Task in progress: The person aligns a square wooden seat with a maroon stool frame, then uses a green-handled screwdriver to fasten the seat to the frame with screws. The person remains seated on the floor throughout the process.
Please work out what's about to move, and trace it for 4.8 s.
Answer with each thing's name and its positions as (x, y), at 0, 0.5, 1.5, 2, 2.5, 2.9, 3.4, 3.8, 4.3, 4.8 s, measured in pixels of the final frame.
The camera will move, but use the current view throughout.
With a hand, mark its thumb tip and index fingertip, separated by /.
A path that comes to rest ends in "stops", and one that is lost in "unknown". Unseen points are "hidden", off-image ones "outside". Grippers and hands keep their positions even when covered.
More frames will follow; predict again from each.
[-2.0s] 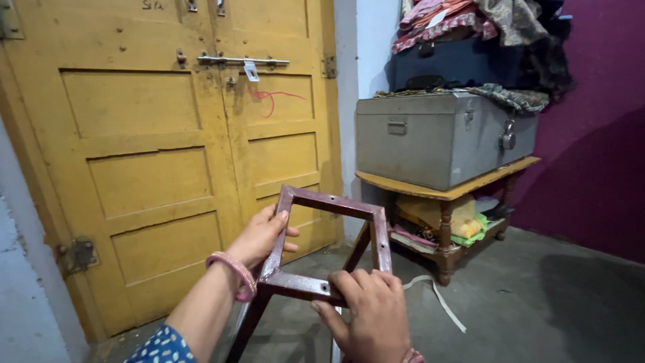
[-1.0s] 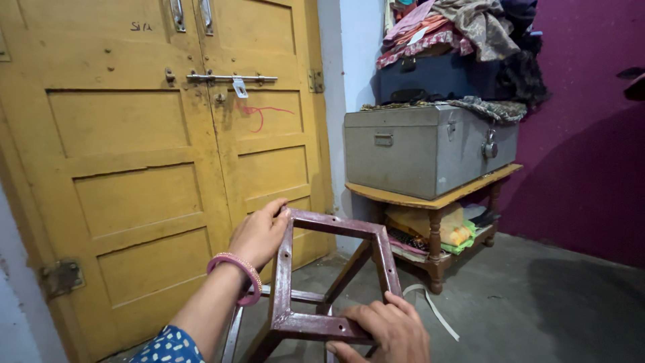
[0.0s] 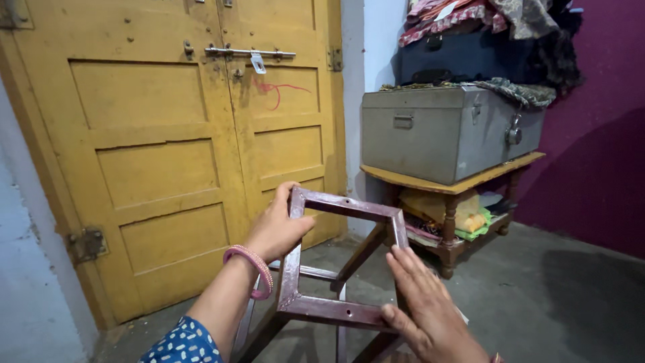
maroon metal stool frame: (324, 287) (328, 289) (337, 285) (318, 278) (319, 278) stops
left hand: (310, 218)/(294, 184) (312, 222)/(298, 186) (318, 221)/(300, 182) (291, 214)/(270, 183) (313, 214)/(288, 182) (323, 206)/(293, 182) (329, 254)/(338, 267) (316, 288)/(320, 319) (317, 295)/(319, 328) (300, 301)/(305, 311)
right hand: (385, 305)/(393, 255) (370, 252)/(392, 213) (383, 250)/(402, 207) (371, 318)/(387, 258) (332, 348)/(355, 270) (336, 301)/(344, 280) (348, 250)/(354, 243) (376, 246)/(380, 226) (392, 239)/(402, 209) (370, 241)/(380, 214)

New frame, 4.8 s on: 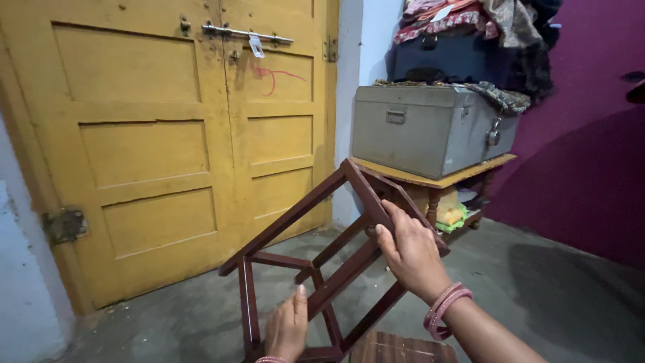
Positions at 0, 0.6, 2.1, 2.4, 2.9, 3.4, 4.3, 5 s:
maroon metal stool frame: (328, 264) (337, 272) (355, 264) (356, 265) (358, 265) (360, 267) (365, 270) (356, 271)
left hand: (301, 286)/(303, 297) (319, 305)/(314, 288) (332, 265)/(334, 239) (345, 269)/(339, 256) (343, 279)/(338, 278) (363, 285)/(357, 269) (291, 308)/(278, 314) (263, 308)/(284, 312)
right hand: (379, 229)/(387, 203) (371, 266)/(389, 213) (434, 237)/(418, 247) (446, 247)/(428, 256) (459, 245)/(451, 246) (386, 284)/(383, 262) (372, 266)/(375, 266) (376, 274)/(370, 270)

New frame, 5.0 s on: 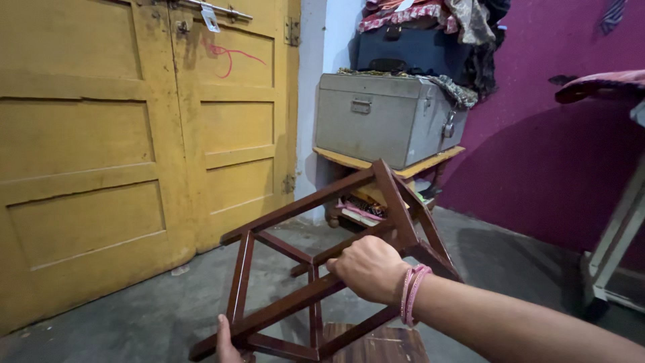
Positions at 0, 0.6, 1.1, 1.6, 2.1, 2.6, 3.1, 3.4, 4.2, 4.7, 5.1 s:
maroon metal stool frame: (322, 267) (318, 272) (317, 278) (315, 266) (347, 266) (349, 279) (370, 290) (378, 290) (392, 286) (390, 291) (400, 293)
left hand: (220, 315)/(244, 316) (218, 316)/(230, 311) (210, 306)/(221, 303) (241, 252)/(248, 267) (376, 221)/(369, 239) (443, 247)/(416, 253) (458, 254)/(428, 250) (458, 264)/(422, 252) (316, 234)/(318, 243) (335, 229)/(334, 243) (368, 243)/(353, 258)
right hand: (347, 271)/(341, 267) (356, 268)/(344, 265) (365, 279)/(366, 277) (370, 312)/(369, 288) (392, 346)/(408, 339) (405, 362)/(407, 347) (416, 306)/(421, 298) (424, 304)/(426, 296) (434, 306)/(431, 297) (428, 315)/(426, 306) (438, 319)/(437, 311)

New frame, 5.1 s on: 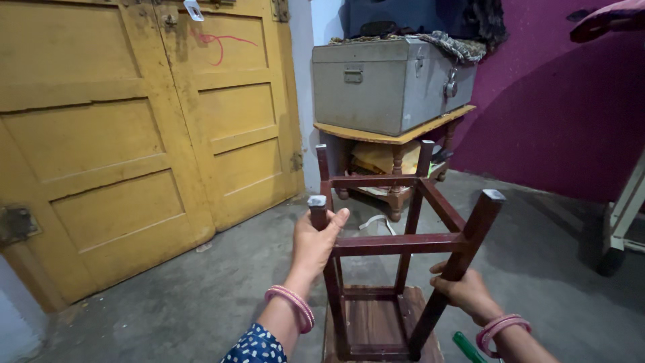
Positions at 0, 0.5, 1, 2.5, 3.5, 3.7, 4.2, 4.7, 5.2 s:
left hand: (346, 210)/(335, 225) (344, 302)/(339, 288) (344, 307)/(339, 293) (345, 313)/(338, 301) (343, 325)/(337, 314) (346, 328)/(335, 319) (370, 339)/(366, 317) (398, 343)/(392, 326) (399, 341)/(400, 323)
right hand: (432, 280)/(432, 273) (434, 282)/(436, 274) (433, 301)/(436, 285) (432, 319)/(443, 311) (434, 316)/(444, 304) (461, 321)/(455, 300) (513, 318)/(507, 311) outside/(538, 358) outside

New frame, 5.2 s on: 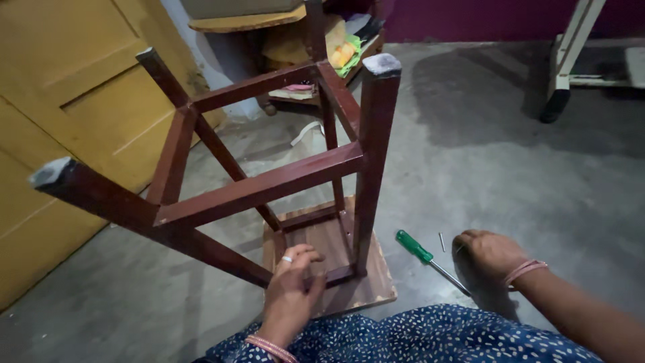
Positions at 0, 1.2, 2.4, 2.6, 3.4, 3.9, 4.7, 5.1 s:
left hand: (321, 276)/(320, 255) (265, 290)/(263, 283) (251, 280)/(249, 289) (235, 272)/(227, 279) (232, 259)/(218, 246) (228, 260)/(216, 246) (225, 255)/(213, 239) (227, 254)/(212, 238)
right hand: (469, 251)/(460, 245) (333, 272)/(329, 267) (304, 266)/(306, 264) (300, 275)/(302, 263) (304, 275)/(303, 268) (306, 272)/(306, 269) (307, 269)/(306, 270) (310, 273)/(309, 270)

